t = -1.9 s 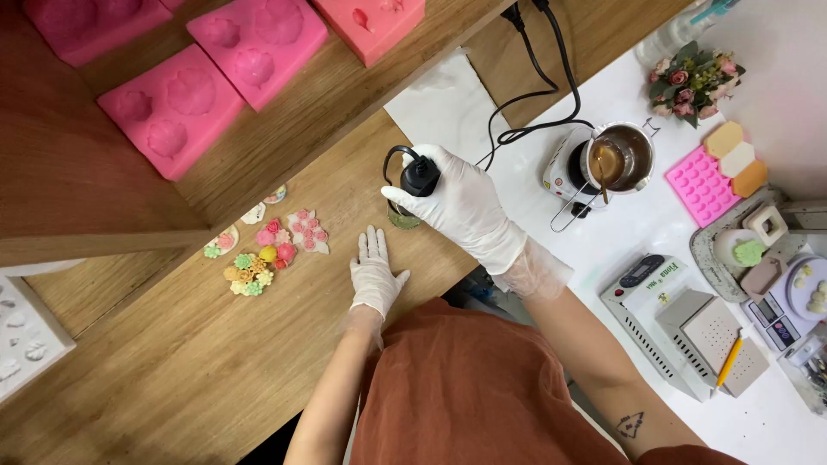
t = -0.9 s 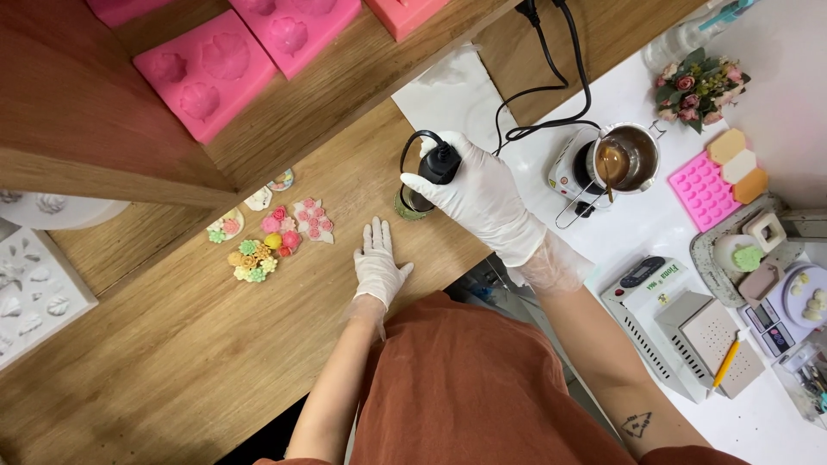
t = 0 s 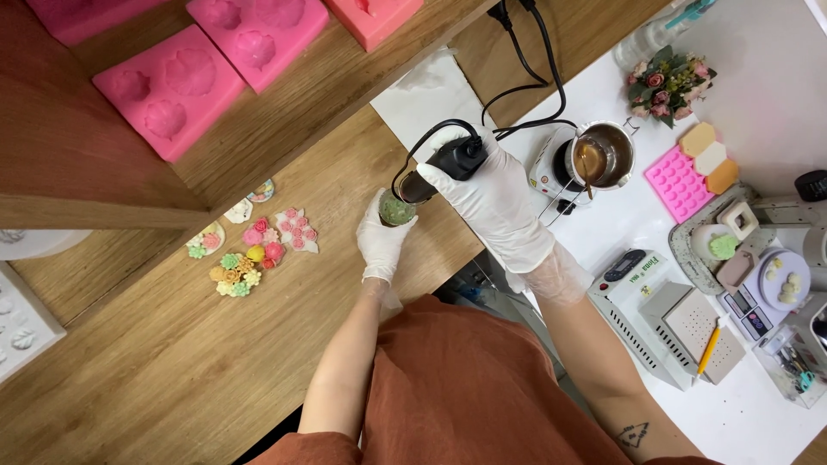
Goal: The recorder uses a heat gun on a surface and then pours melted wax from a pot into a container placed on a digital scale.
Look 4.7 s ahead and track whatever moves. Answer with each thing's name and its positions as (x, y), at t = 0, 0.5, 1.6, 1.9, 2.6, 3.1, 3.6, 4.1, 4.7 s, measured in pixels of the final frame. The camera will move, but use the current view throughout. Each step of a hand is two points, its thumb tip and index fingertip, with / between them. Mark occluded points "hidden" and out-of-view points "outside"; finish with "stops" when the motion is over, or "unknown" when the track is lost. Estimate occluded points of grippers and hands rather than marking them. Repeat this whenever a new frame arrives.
black heat gun with red nozzle: (443, 167) (431, 172) (441, 171) (440, 171) (442, 178) (462, 187) (457, 186) (439, 153) (419, 202)
small glass cup of green wax: (397, 208) (396, 209) (390, 214) (388, 214) (386, 220) (393, 224) stops
left hand: (417, 217)/(384, 189) (418, 213)/(380, 192) (413, 221)/(371, 185) (407, 225)/(377, 190) (414, 226)/(380, 200) (415, 234)/(386, 200) (416, 234)/(388, 203) stops
right hand: (420, 172)/(433, 149) (409, 179)/(428, 145) (424, 174)/(442, 153) (427, 164)/(450, 146) (439, 165)/(451, 153) (471, 175)/(489, 165) (466, 168)/(478, 161) (432, 125)/(457, 121) (395, 217)/(412, 175)

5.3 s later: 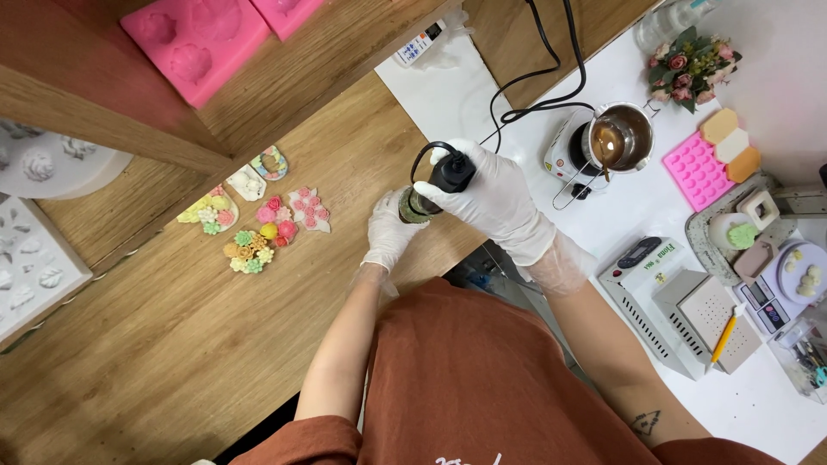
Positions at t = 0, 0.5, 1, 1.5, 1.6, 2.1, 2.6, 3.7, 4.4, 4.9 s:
black heat gun with red nozzle: (446, 178) (451, 174) (451, 171) (456, 169) (458, 169) (458, 170) (457, 172) (465, 181) (577, 195) (610, 198)
left hand: (429, 222)/(410, 187) (428, 221)/(406, 186) (430, 218)/(406, 187) (420, 228)/(393, 179) (419, 227)/(394, 176) (447, 205)/(435, 201) (514, 241)/(464, 200) (512, 230)/(504, 218) (448, 212)/(411, 178) (440, 211)/(415, 184)
right hand: (420, 192)/(441, 148) (432, 184)/(449, 149) (430, 182)/(447, 146) (437, 185)/(450, 150) (444, 185)/(456, 145) (442, 185)/(454, 146) (447, 171)/(463, 148) (450, 198)/(480, 162) (598, 187)/(620, 165) (659, 182)/(666, 172)

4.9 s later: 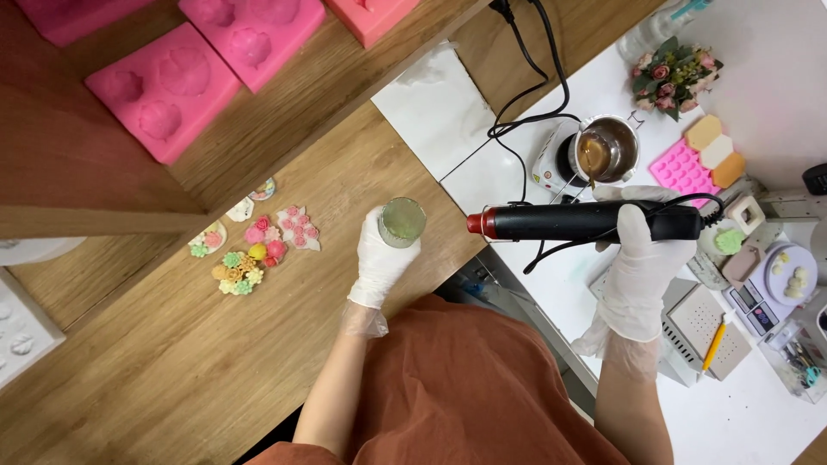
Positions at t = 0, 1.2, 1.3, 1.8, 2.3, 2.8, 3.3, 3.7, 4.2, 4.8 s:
black heat gun with red nozzle: (579, 222) (531, 215) (533, 217) (493, 233) (417, 237) (395, 228) (382, 207) (373, 292) stops
small glass cup of green wax: (402, 222) (417, 241) (414, 242) (377, 236) (364, 234) stops
left hand: (417, 232)/(391, 206) (436, 260)/(415, 226) (428, 256)/(410, 225) (397, 246)/(366, 216) (387, 257)/(347, 217) (357, 281)/(326, 246) stops
right hand: (624, 207)/(632, 196) (539, 207)/(561, 184) (545, 209)/(559, 184) (489, 235)/(508, 209) (405, 246)/(412, 211) (386, 230)/(393, 198) (367, 220)/(372, 187) (370, 337)/(365, 313) stops

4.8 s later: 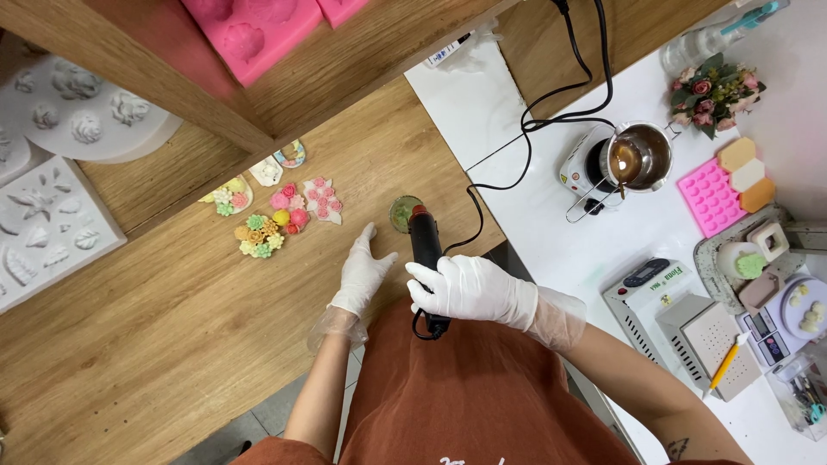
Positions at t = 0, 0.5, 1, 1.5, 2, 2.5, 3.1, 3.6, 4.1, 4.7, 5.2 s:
black heat gun with red nozzle: (428, 260) (432, 264) (454, 275) (501, 232) (509, 196) (486, 194) (427, 274) (415, 259) (411, 254) (410, 262) (478, 160)
left hand: (396, 255)/(370, 223) (400, 250)/(373, 218) (431, 226)/(399, 199) (419, 243)/(396, 192) (430, 233)/(402, 205) (423, 243)/(409, 205) (414, 235)/(395, 201) (419, 233)/(400, 207) (417, 232)/(397, 208) (421, 233)/(401, 208) (434, 224)/(407, 198)
right hand: (415, 303)/(419, 282) (418, 307)/(424, 286) (443, 322)/(455, 299) (487, 258)/(506, 230) (513, 187)/(528, 172) (485, 192)/(500, 171) (416, 313)/(415, 303) (401, 293)/(395, 280) (404, 282)/(391, 274) (399, 283)/(403, 268) (480, 143)/(493, 130)

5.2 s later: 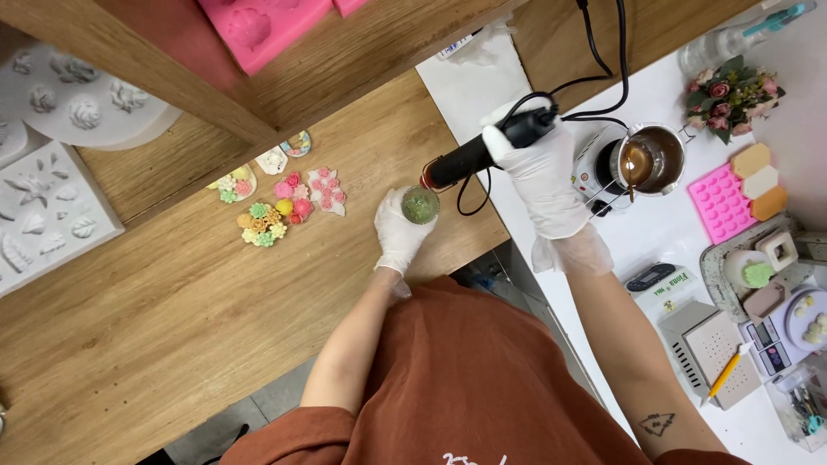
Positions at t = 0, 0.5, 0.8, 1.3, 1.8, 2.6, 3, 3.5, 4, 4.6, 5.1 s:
black heat gun with red nozzle: (485, 150) (493, 146) (485, 144) (488, 142) (486, 148) (472, 151) (520, 187) (508, 205) (510, 199) (488, 194) (471, 197)
left hand: (437, 215)/(410, 188) (432, 236)/(409, 184) (438, 231)/(398, 193) (435, 227)/(402, 196) (436, 225)/(414, 194) (428, 232)/(415, 181) (441, 224)/(431, 186) (451, 220)/(430, 185) (426, 233)/(400, 173) (438, 218)/(391, 172) (415, 231)/(396, 174)
right hand: (487, 132)/(501, 119) (495, 124)/(515, 119) (486, 120)/(507, 115) (491, 120)/(511, 115) (482, 124)/(501, 122) (460, 149)/(469, 130) (516, 186)/(532, 166) (502, 209)/(516, 188) (507, 199)/(523, 179) (482, 195)/(493, 172) (465, 200)/(475, 177)

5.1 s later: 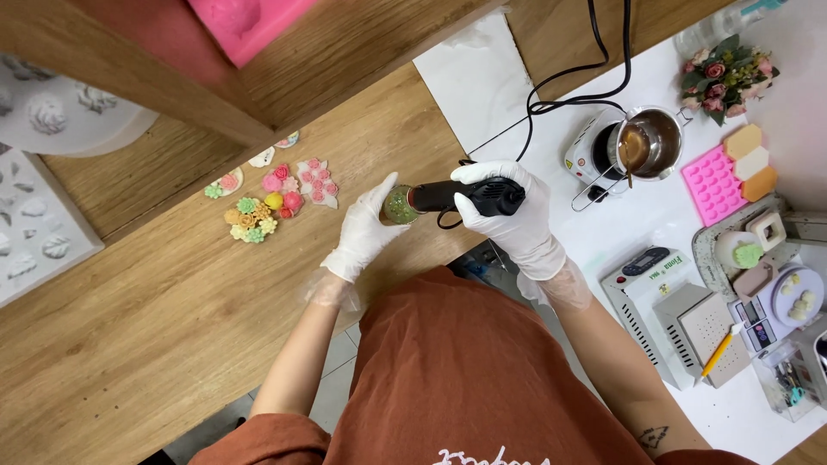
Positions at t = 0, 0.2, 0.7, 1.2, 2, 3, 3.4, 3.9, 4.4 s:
black heat gun with red nozzle: (465, 196) (466, 199) (460, 195) (464, 188) (519, 181) (626, 158) (639, 127) (578, 170) (523, 180)
left hand: (407, 228)/(385, 170) (421, 222)/(391, 176) (428, 221)/(387, 176) (425, 227)/(379, 187) (426, 226)/(381, 198) (420, 228)/(388, 205) (418, 227)/(387, 205) (476, 178)/(485, 180) (511, 153)/(518, 168)
right hand: (458, 199)/(469, 176) (459, 205)/(470, 180) (452, 199)/(464, 174) (455, 185)/(468, 162) (537, 165)/(550, 146) (635, 159)/(675, 139) (634, 158)/(671, 130) (577, 225)/(576, 205) (559, 231)/(555, 206)

